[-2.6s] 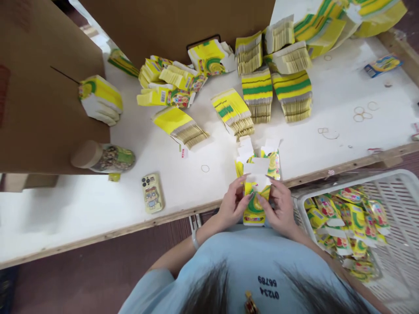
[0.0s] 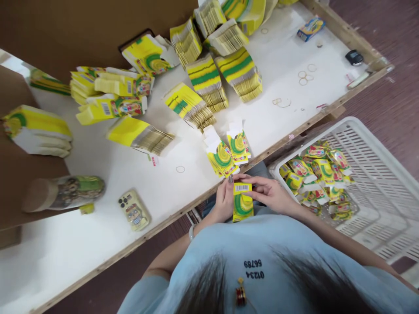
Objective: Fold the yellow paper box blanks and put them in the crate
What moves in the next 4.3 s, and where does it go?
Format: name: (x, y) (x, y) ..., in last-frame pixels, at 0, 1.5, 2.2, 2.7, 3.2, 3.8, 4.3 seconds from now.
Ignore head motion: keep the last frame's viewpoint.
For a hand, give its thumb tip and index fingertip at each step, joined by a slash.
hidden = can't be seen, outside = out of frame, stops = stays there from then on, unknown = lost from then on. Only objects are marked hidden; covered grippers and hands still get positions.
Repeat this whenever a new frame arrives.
yellow paper box with green swirl: (243, 202) (320, 162) stops
yellow paper box with green swirl: (238, 145) (217, 174) (217, 167) (231, 165) (242, 187) (238, 189) (248, 185)
left hand: (232, 179)/(247, 178) (226, 181)/(208, 150) (217, 164)/(218, 156) (226, 161)/(212, 143) (234, 175)/(237, 165) (230, 179)/(235, 166) (228, 153)/(236, 139)
right hand: (247, 194)/(241, 184) (228, 157)/(212, 151) (222, 139)/(223, 134) (236, 153)/(236, 143) (249, 169)/(243, 164) (241, 186)/(235, 168) (256, 181)/(253, 169)

